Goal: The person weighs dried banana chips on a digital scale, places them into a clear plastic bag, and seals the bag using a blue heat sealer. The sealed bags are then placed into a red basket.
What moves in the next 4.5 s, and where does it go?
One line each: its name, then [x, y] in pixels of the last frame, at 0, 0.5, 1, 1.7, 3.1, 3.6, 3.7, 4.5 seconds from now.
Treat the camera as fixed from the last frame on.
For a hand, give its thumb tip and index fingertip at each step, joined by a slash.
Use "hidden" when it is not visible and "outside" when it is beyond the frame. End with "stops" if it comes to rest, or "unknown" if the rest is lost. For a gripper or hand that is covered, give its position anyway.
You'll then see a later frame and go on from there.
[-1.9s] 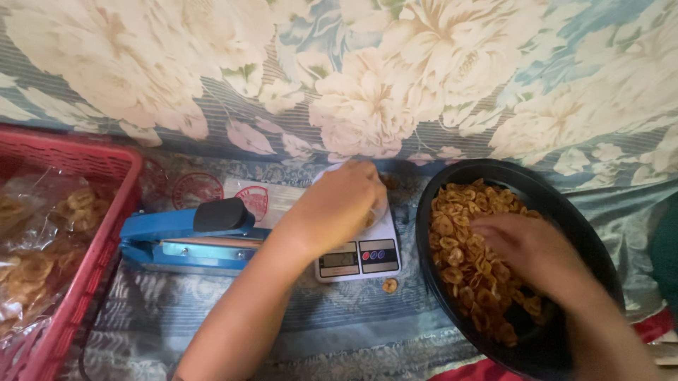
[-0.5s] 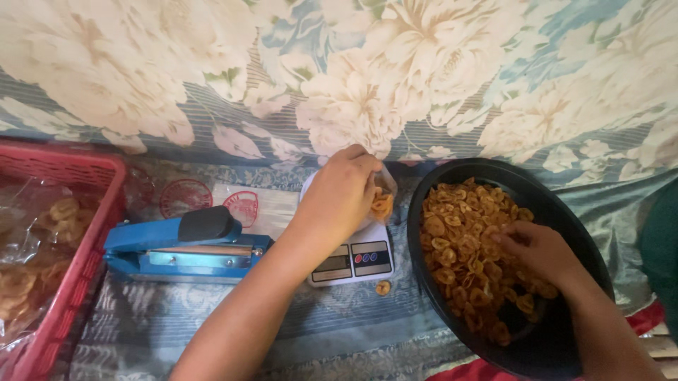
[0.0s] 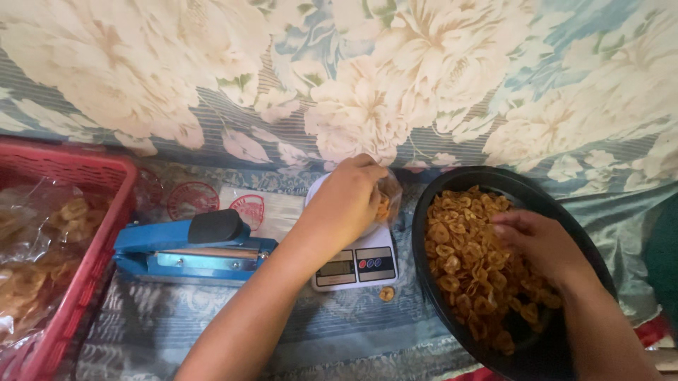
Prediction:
clear plastic bag of banana chips: [386, 201] [386, 208] [381, 199] [374, 198] [373, 217] [368, 215] stops
left hand: [374, 189]/[388, 174] [383, 212]/[389, 188] [368, 187]/[379, 171] [369, 190]/[377, 166] [359, 217]/[361, 210] [355, 214]/[359, 209] [354, 212]/[360, 207] [358, 211]/[355, 210]
right hand: [498, 228]/[495, 223] [419, 198]/[407, 182] [483, 242]/[495, 238] [401, 194]/[393, 175] [378, 248]/[370, 225] [375, 241]/[365, 214] [381, 248]/[376, 231] [401, 266]/[391, 245]

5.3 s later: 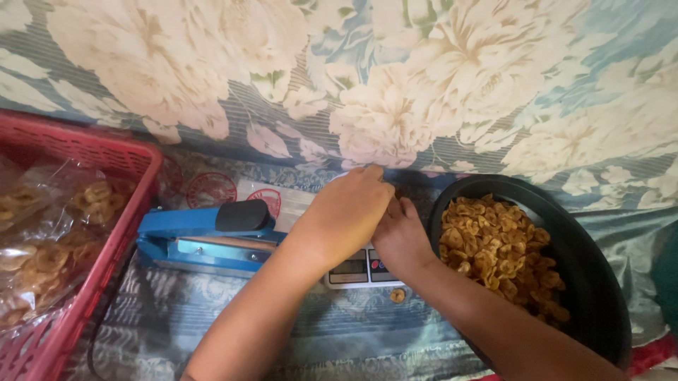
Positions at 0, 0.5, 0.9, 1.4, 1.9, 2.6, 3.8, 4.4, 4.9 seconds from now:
clear plastic bag of banana chips: [386, 217] [386, 219] [385, 220] [385, 220] [405, 198] [407, 200] [422, 188] [406, 158] [262, 225]
left hand: [378, 208]/[378, 206] [379, 216]/[378, 207] [378, 216]/[375, 206] [377, 219]/[376, 205] [398, 196]/[414, 166] [396, 211]/[392, 191] [419, 162]/[399, 115] [382, 126]/[391, 135] [254, 257]/[250, 238]
right hand: [380, 235]/[373, 215] [427, 268]/[415, 250] [493, 254]/[500, 247] [420, 280]/[394, 242] [418, 206]/[414, 197] [440, 207]/[442, 195] [455, 179]/[451, 174] [431, 129]/[415, 129] [248, 207]/[239, 198]

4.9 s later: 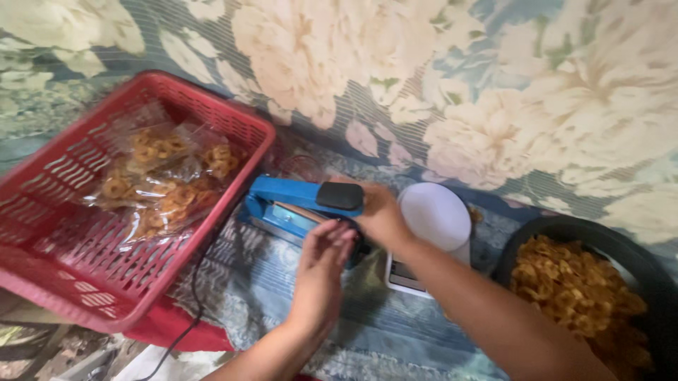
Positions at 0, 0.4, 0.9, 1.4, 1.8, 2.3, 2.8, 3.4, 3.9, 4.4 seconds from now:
clear plastic bag of banana chips: [347, 215] [308, 216] [305, 220] [307, 220] [314, 194] [317, 197] [314, 197] [315, 197] [318, 198] [310, 198]
left hand: [337, 241]/[336, 223] [306, 242]/[292, 223] [305, 245]/[291, 224] [311, 246]/[285, 220] [312, 245]/[288, 219] [303, 243]/[273, 227] [294, 238]/[291, 235] [305, 244]/[297, 234] [306, 235]/[297, 225] [311, 237]/[299, 230]
right hand: [338, 197]/[333, 187] [328, 241]/[312, 228] [334, 255]/[309, 224] [360, 192]/[345, 168] [348, 235]/[332, 207] [352, 250]/[340, 223] [357, 250]/[338, 223] [360, 250]/[339, 222] [357, 235]/[336, 207] [354, 235]/[326, 207]

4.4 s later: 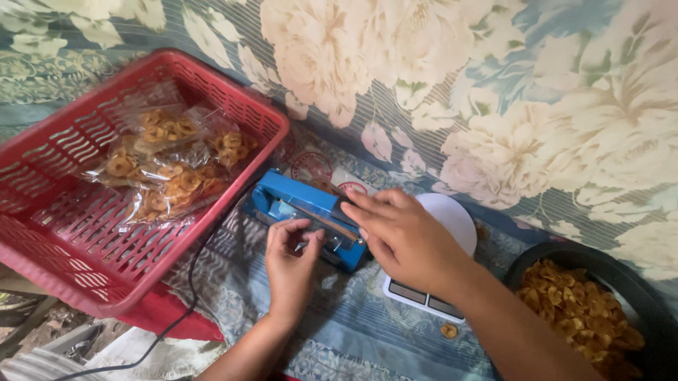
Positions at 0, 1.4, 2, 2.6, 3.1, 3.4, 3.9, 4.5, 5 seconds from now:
left hand: [321, 233]/[309, 224] [318, 240]/[316, 233] [323, 235]/[323, 230] [315, 246]/[314, 240] [315, 243]/[314, 238] [315, 244]/[314, 239] [301, 240]/[287, 230] [307, 230]/[318, 238] [307, 229]/[316, 236]
right hand: [368, 237]/[342, 205] [367, 253]/[350, 224] [371, 249]/[351, 218] [366, 235]/[345, 203] [368, 247]/[349, 212] [368, 243]/[349, 210] [368, 249]/[351, 215] stops

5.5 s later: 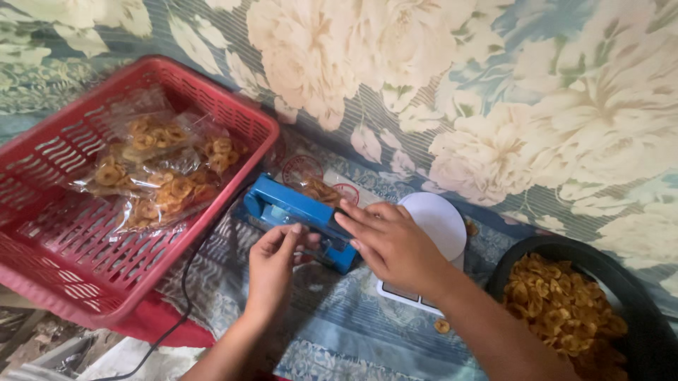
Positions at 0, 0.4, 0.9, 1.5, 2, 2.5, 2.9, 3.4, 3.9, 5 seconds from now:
clear plastic bag of banana chips: [317, 194] [325, 223] [470, 233] [463, 236] [460, 238] [454, 243] [453, 244] [450, 245] [440, 250] [308, 221]
left hand: [295, 227]/[307, 230] [309, 224]/[324, 224] [481, 210]/[489, 214] [460, 232]/[468, 226] [459, 232]/[466, 228] [455, 226]/[462, 224] [457, 229]/[462, 229] [455, 229]/[457, 231] [447, 244]/[450, 235] [297, 238]/[290, 224]
right hand: [357, 243]/[337, 213] [351, 222]/[340, 165] [463, 253]/[454, 230] [478, 235]/[458, 222] [474, 237]/[456, 226] [464, 245]/[452, 231] [462, 242]/[449, 231] [463, 243]/[449, 230] [472, 225]/[465, 219] [357, 236]/[346, 214]

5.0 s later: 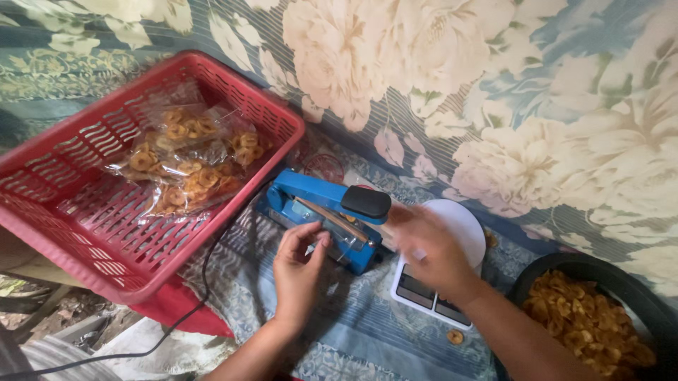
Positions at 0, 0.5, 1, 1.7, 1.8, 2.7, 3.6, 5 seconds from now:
clear plastic bag of banana chips: [337, 224] [335, 222] [339, 205] [340, 200] [342, 198] [340, 197] [400, 224] [416, 215]
left hand: [325, 240]/[319, 225] [332, 236]/[322, 221] [333, 237]/[322, 221] [322, 237]/[298, 220] [312, 233]/[295, 222] [328, 231]/[332, 247] [406, 227]/[409, 237] [374, 200]/[387, 194]
right hand: [388, 243]/[378, 220] [365, 229]/[354, 200] [372, 237]/[360, 209] [375, 243]/[363, 215] [373, 242]/[364, 214] [373, 246]/[363, 219] [425, 266]/[432, 202] [467, 269]/[451, 247]

